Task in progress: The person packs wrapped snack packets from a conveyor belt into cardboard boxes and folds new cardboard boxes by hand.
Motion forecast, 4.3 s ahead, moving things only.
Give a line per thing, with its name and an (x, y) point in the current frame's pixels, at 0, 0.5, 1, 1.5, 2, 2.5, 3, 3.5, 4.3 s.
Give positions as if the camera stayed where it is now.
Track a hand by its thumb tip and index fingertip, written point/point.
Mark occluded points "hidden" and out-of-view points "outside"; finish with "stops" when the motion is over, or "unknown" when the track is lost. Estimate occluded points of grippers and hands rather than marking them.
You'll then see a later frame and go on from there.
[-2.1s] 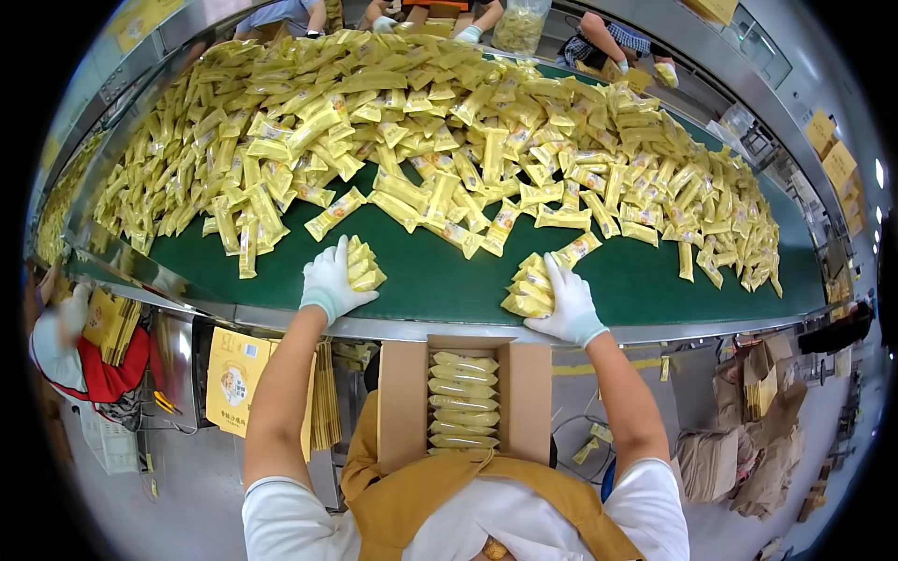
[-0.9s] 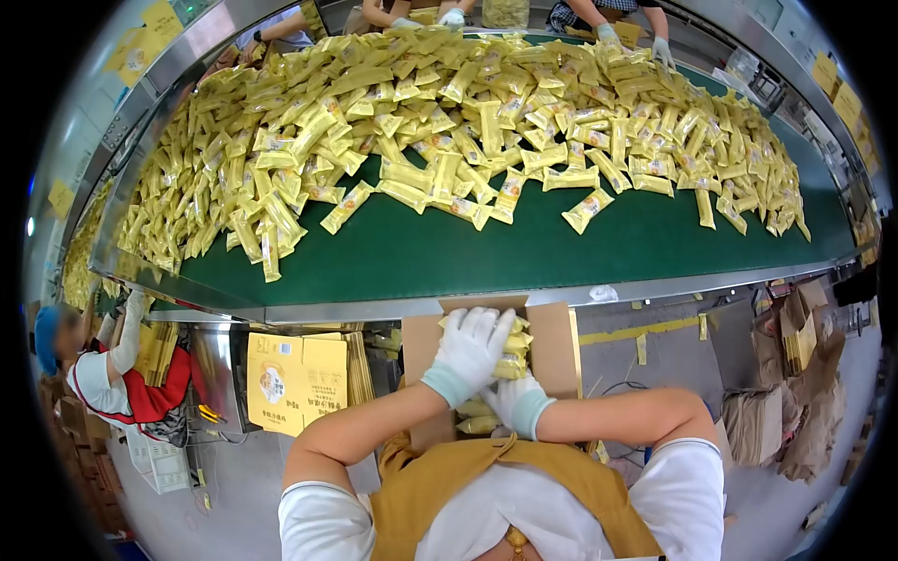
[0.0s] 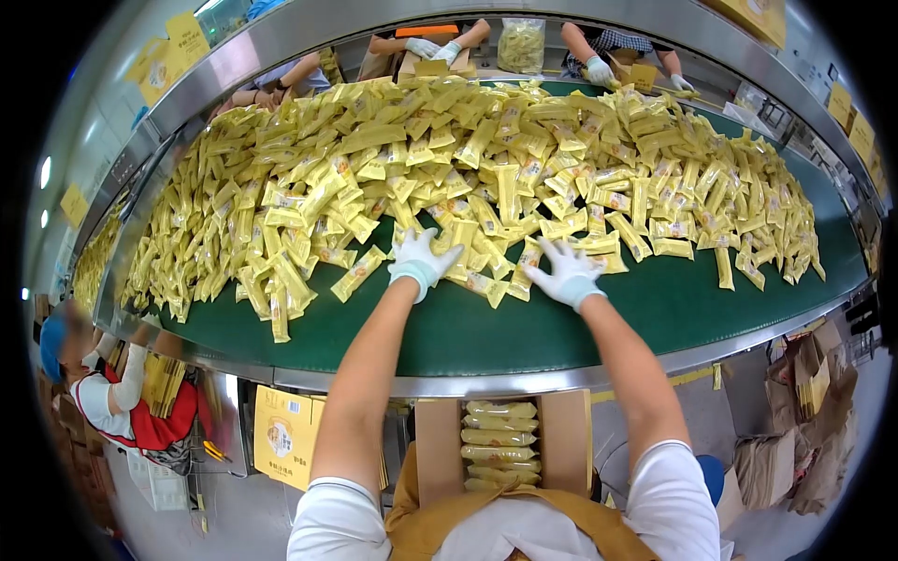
bunch of yellow snack packets: hidden (461, 327) (432, 310) (441, 290) (437, 308) (443, 343) (416, 338) (506, 439) (507, 461)
bunch of yellow snack packets: hidden (538, 308) (517, 299) (480, 261) (519, 290) (534, 327) (511, 433) (487, 499) (505, 515)
left hand: (460, 252)/(431, 233) (444, 354)/(456, 308) (430, 332)/(413, 301) (447, 313)/(427, 299) (430, 328)/(420, 306) (441, 361)/(431, 321) (419, 362)/(395, 320) (499, 462)/(516, 419) (504, 501)/(515, 456)
right hand: (525, 272)/(543, 241) (540, 339)/(530, 306) (523, 320)/(526, 289) (487, 282)/(500, 264) (540, 298)/(534, 282) (546, 354)/(547, 296) (534, 454)/(526, 380) (496, 498)/(482, 470) (528, 418)/(532, 408)

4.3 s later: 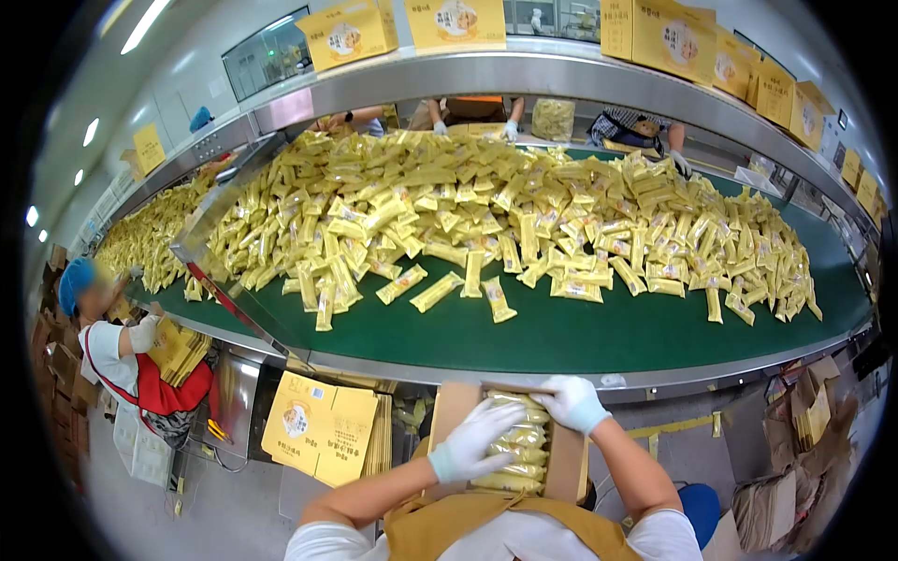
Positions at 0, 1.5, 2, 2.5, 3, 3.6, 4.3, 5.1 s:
yellow cardboard box: hidden (510, 438) (510, 438) (510, 438) (510, 438) (509, 444) (512, 445) (583, 430)
heap of yellow snack packets: hidden (540, 161) (523, 193) (525, 230) (523, 278) (524, 303) stops
left hand: (510, 457)/(523, 412) (508, 156)/(512, 139) (488, 181)/(465, 160) (506, 235)/(499, 205) (505, 304)/(506, 275) (444, 398)/(427, 408) (432, 409)/(432, 398) (482, 478)/(517, 474)
right hand: (534, 398)/(538, 393) (585, 134)/(588, 111) (572, 196)/(583, 204) (553, 226)/(559, 232) (543, 274)/(549, 272) (587, 349)/(594, 360) (597, 420)/(610, 410) (646, 399)/(654, 386)

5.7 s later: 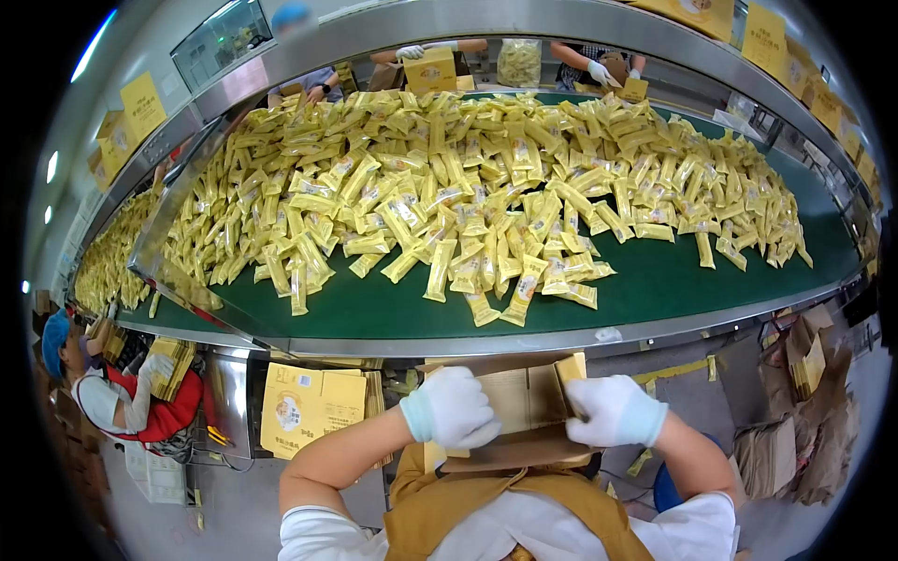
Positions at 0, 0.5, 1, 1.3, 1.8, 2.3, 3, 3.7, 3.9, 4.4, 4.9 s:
yellow cardboard box: (508, 414) (512, 406) (525, 390) (546, 389) (522, 410) (511, 411) (512, 400) stops
bunch of yellow snack packets: hidden hidden hidden hidden hidden hidden hidden (444, 337) (447, 341) (431, 342) (460, 283)
bunch of yellow snack packets: hidden hidden hidden hidden hidden hidden hidden hidden hidden (600, 314) (585, 263)
left hand: (493, 426)/(469, 422) (513, 394)/(511, 347) (521, 441)/(529, 357) (487, 390)/(504, 364) (458, 395)/(491, 394) (475, 386)/(465, 375) (469, 323)/(459, 296) (463, 320)/(466, 289) (452, 312)/(447, 291) (426, 356)/(433, 330) (473, 293)/(453, 278)
right hand: (570, 424)/(585, 409) (561, 432)/(577, 346) (613, 341)/(604, 330) (601, 372)/(608, 346) (565, 409)/(578, 347) (537, 404)/(547, 354) (565, 318)/(577, 292) (546, 288)/(555, 259) (556, 298)/(575, 263) (611, 332)/(612, 311) (579, 280)/(592, 262)

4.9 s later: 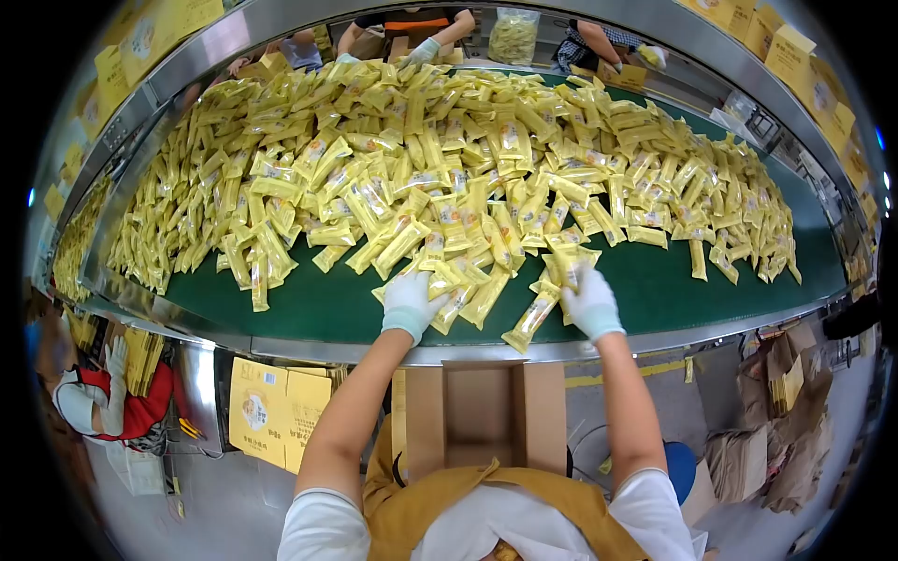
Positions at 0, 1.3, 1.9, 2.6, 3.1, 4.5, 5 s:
bunch of yellow snack packets: (432, 285) (434, 311) (429, 321) (429, 320) (429, 320) (426, 303) (379, 316)
bunch of yellow snack packets: (572, 271) (550, 328) (534, 311) (570, 291) (524, 318) (552, 297) (511, 397)
left hand: (446, 297)/(424, 278) (439, 343)/(425, 284) (432, 351)/(421, 295) (431, 349)/(419, 294) (433, 350)/(415, 291) (434, 335)/(416, 283) (384, 327)/(367, 273)
right hand: (564, 289)/(580, 269) (561, 359)/(569, 301) (524, 325)/(551, 284) (558, 296)/(568, 285) (521, 347)/(534, 314) (547, 325)/(562, 272) (527, 419)/(519, 339)

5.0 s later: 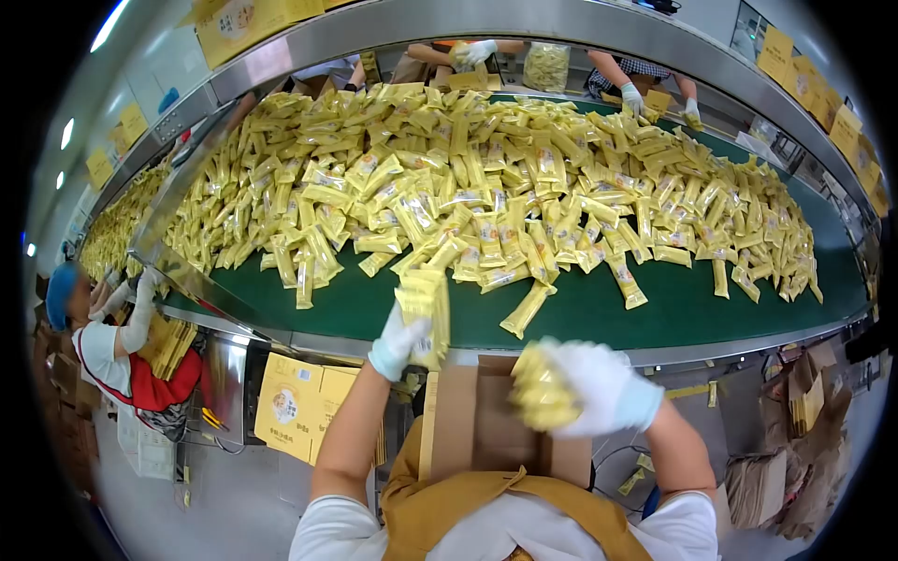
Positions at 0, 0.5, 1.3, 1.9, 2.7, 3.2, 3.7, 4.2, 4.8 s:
bunch of yellow snack packets: (424, 314) (531, 401) (512, 396) stops
bunch of yellow snack packets: (543, 388) (494, 458) (509, 443) stops
bunch of yellow snack packets: hidden hidden hidden hidden (453, 282) (492, 283) (484, 292) (466, 309) (474, 314)
bunch of yellow snack packets: hidden hidden hidden hidden (574, 354) (592, 289) (501, 330) (560, 321) (565, 300)
left hand: (430, 321)/(415, 275) (533, 421)/(545, 359) (516, 380)/(520, 386) (505, 292)/(503, 255) (453, 306)/(441, 265) (499, 303)/(482, 280) (475, 309)/(468, 290) (470, 333)/(467, 289) (473, 348)/(466, 288)
right hand: (557, 409)/(553, 333) (489, 463)/(474, 438) (552, 365)/(540, 370) (524, 303)/(526, 256) (593, 356)/(578, 332) (598, 312)/(605, 291) (517, 338)/(516, 319) (568, 334)/(570, 303) (562, 332)/(585, 291)

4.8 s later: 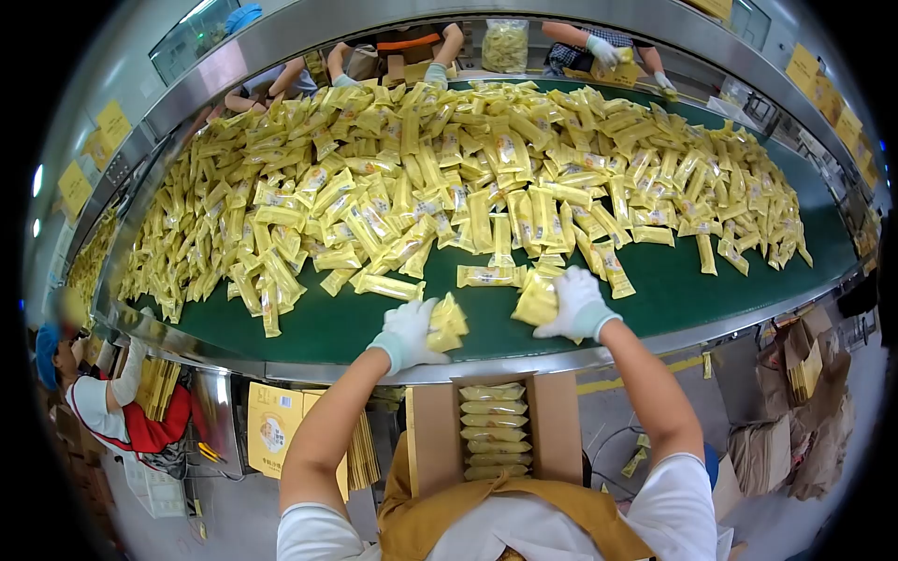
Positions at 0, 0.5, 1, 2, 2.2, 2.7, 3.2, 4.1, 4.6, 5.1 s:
bunch of yellow snack packets: (443, 324) (502, 302) (484, 312) (511, 412) (510, 412) (495, 405) stops
bunch of yellow snack packets: (540, 297) (548, 301) (551, 305) (484, 469) (483, 472) (499, 455) stops
bunch of yellow snack packets: hidden hidden hidden hidden hidden hidden (408, 258) (371, 337) (453, 311) (455, 340)
bunch of yellow snack packets: hidden hidden hidden hidden hidden hidden (603, 265) (585, 307) (559, 308) (549, 328)
left hand: (445, 363)/(431, 299) (493, 338)/(501, 286) (484, 350)/(475, 277) (518, 446)/(517, 382) (509, 436)/(511, 383) (482, 433)/(493, 417) (435, 270)/(418, 230) (359, 366)/(381, 323) (456, 324)/(449, 305) (452, 358)/(447, 317)
right hand: (539, 336)/(560, 288) (550, 333)/(563, 285) (544, 338)/(566, 276) (481, 472)/(464, 445) (502, 491)/(484, 454) (539, 407)/(531, 405) (556, 246)/(575, 227) (597, 327)/(601, 298) (564, 326)/(574, 302) (561, 352)/(562, 310)

